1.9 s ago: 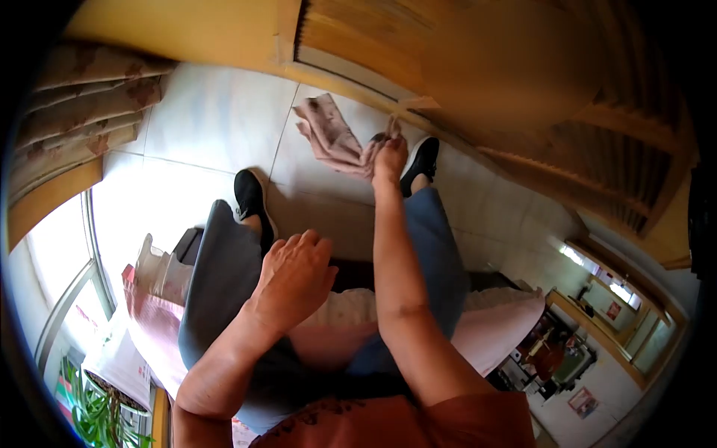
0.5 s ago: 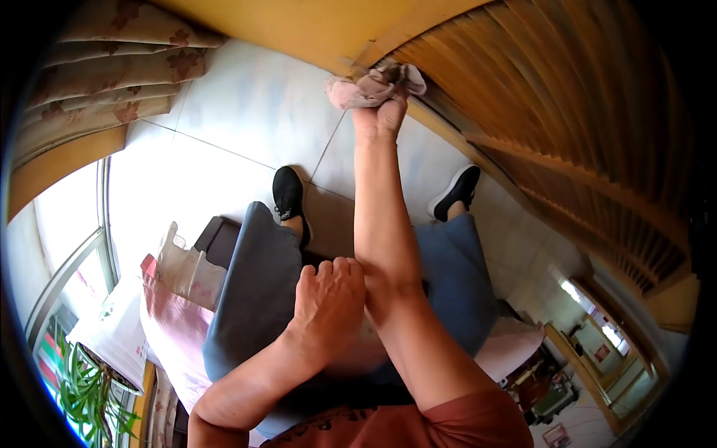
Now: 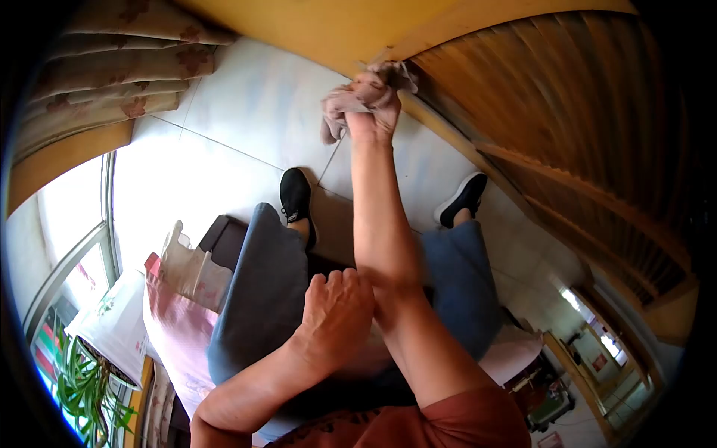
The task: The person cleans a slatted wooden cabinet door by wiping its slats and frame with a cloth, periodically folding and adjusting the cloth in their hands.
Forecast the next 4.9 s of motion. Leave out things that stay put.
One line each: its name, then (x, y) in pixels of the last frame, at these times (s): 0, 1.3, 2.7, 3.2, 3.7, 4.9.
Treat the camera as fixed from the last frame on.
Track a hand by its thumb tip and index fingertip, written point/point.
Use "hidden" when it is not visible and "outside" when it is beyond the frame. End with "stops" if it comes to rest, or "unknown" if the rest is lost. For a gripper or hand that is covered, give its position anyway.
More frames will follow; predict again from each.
pinkish-beige cleaning cloth: (364, 97) (453, 131) (460, 414) outside outside outside
left hand: (358, 300)/(356, 295) (365, 297)/(359, 294) (429, 436)/(442, 412) outside outside outside
right hand: (395, 69)/(392, 62) (451, 141)/(466, 109) (506, 402)/(494, 393) (523, 427)/(522, 427) outside outside

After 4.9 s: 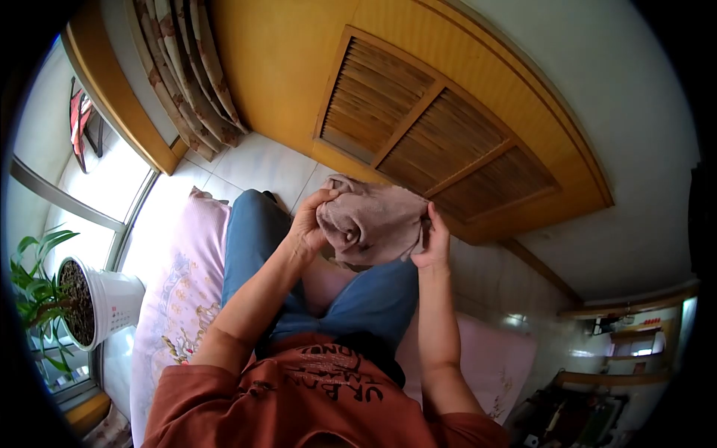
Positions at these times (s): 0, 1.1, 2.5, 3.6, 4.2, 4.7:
pinkish-beige cleaning cloth: (373, 222) (346, 214) (321, 140) (323, 141) (312, 139) (326, 136)
left hand: (333, 188)/(343, 179) (339, 206)/(340, 199) (317, 208)/(318, 211) (317, 205)/(316, 207) stops
right hand: (431, 202)/(413, 195) (346, 206)/(344, 194) (330, 139)/(331, 134) (331, 138)/(327, 133) (316, 137)/(318, 131) (322, 140)/(325, 134)

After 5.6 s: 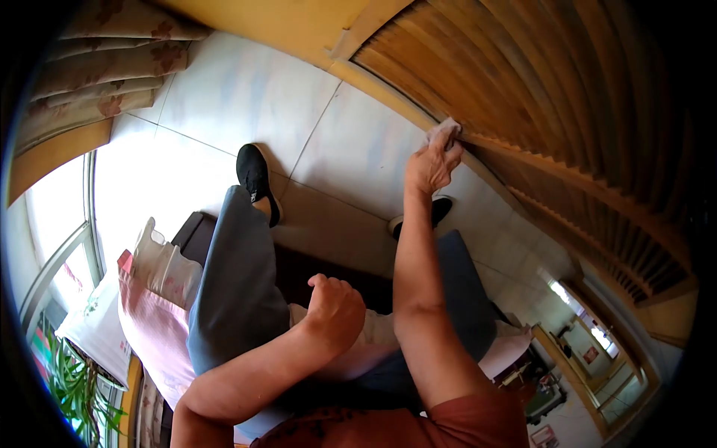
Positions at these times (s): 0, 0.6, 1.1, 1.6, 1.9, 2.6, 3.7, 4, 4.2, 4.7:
pinkish-beige cleaning cloth: (445, 133) (398, 160) (444, 125) (435, 146) (452, 141) (444, 146) (426, 191) (428, 140) (420, 133) (407, 115)
left hand: (344, 306)/(342, 305) (341, 310)/(339, 307) (343, 312)/(341, 309) (343, 319)/(341, 309) (344, 315)/(342, 311) (343, 313)/(342, 312) (387, 287)/(386, 264) (377, 291)/(375, 271) (373, 294)/(371, 273) (372, 296)/(371, 279)
right hand: (429, 146)/(455, 124) (425, 141)/(447, 135) (435, 143)/(453, 113) (421, 158)/(441, 138) (434, 154)/(462, 131) (428, 156)/(455, 141) (427, 181)/(445, 165) (430, 129)/(451, 124) (416, 132)/(435, 118) (388, 121)/(401, 102)

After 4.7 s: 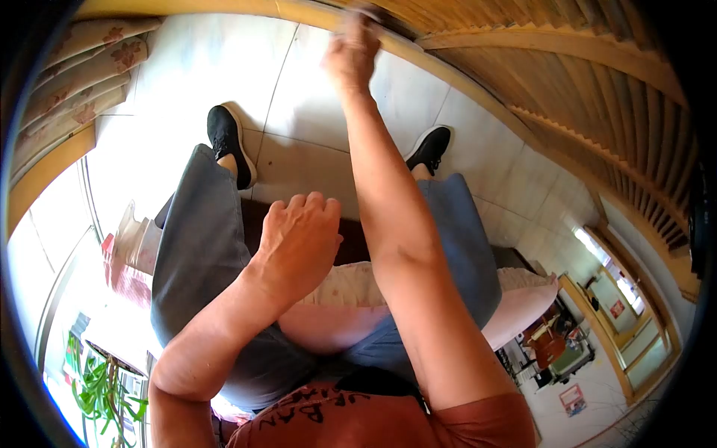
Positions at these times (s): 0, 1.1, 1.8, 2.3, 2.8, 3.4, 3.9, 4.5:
pinkish-beige cleaning cloth: (356, 28) (303, 14) (412, 46) (380, 63) (336, 37) (308, 12) (250, 15) (328, 107)
left hand: (331, 236)/(327, 214) (306, 238)/(298, 222) (305, 240)/(294, 223) (301, 243)/(291, 227) (300, 244)/(291, 229) (273, 246)/(272, 234) (253, 243)/(251, 229) (249, 190)/(245, 168)
right hand: (336, 39)/(345, 16) (297, 35)/(312, 1) (392, 61)/(425, 36) (383, 51)/(416, 41) (358, 43)/(370, 22) (334, 2)/outside (262, 5)/outside (325, 94)/(321, 80)

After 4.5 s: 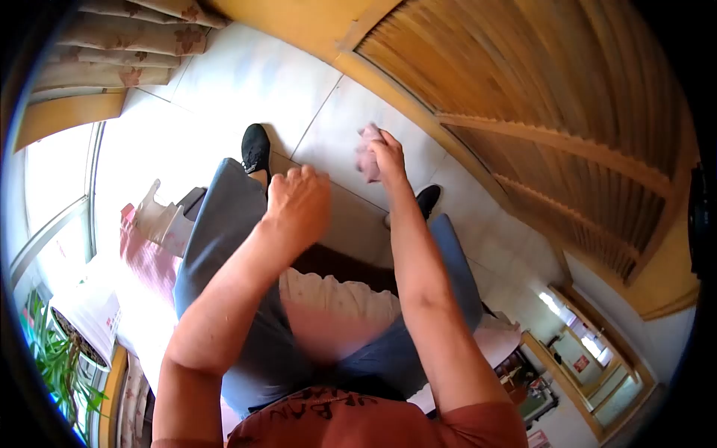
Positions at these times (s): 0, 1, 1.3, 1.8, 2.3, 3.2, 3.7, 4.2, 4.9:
pinkish-beige cleaning cloth: (369, 153) (404, 240) (413, 208) (413, 99) (438, 115) (449, 101) (436, 96) (449, 110) (440, 116)
left hand: (318, 199)/(316, 182) (404, 222)/(395, 202) (385, 237)/(387, 204) (388, 259)/(388, 238) (381, 268)/(386, 242) (373, 265)/(372, 248) (371, 269)/(372, 250) (365, 267)/(364, 251) (356, 258)/(359, 242)
right hand: (370, 143)/(367, 131) (417, 249)/(422, 214) (415, 201)/(431, 188) (415, 110)/(413, 96) (432, 127)/(435, 112) (447, 112)/(449, 92) (436, 111)/(439, 87) (436, 130)/(440, 115) (428, 122)/(433, 116)

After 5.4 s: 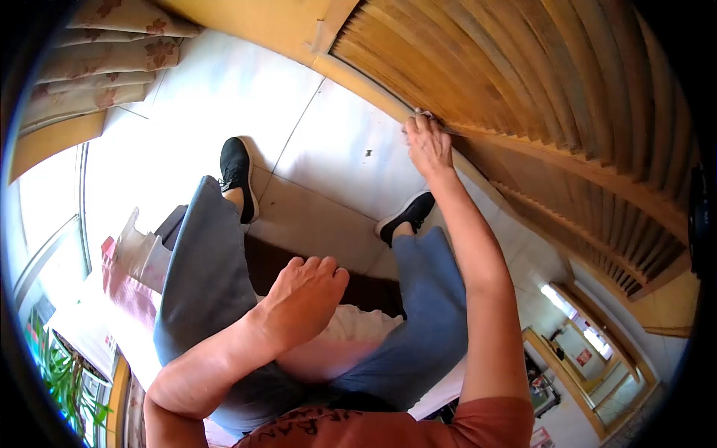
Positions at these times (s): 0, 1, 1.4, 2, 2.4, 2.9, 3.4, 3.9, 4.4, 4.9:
pinkish-beige cleaning cloth: (421, 116) (338, 365) (370, 382) (377, 397) (348, 377) (381, 312) (347, 106) (316, 67) (315, 71) (326, 70)
left hand: (326, 296)/(331, 280) (330, 360)/(339, 325) (351, 378)/(371, 360) (358, 383)/(372, 370) (337, 366)/(345, 348) (345, 310)/(345, 294) (341, 315)/(339, 302) (320, 303)/(316, 291) (321, 299)/(317, 289) (322, 297)/(317, 288)
right hand: (412, 131)/(417, 125) (359, 369)/(358, 344) (395, 397)/(400, 363) (403, 418)/(398, 396) (351, 404)/(357, 373) (389, 306)/(389, 292) (334, 124)/(345, 92) (312, 80)/(328, 48) (325, 82)/(322, 53) (336, 83)/(335, 57)

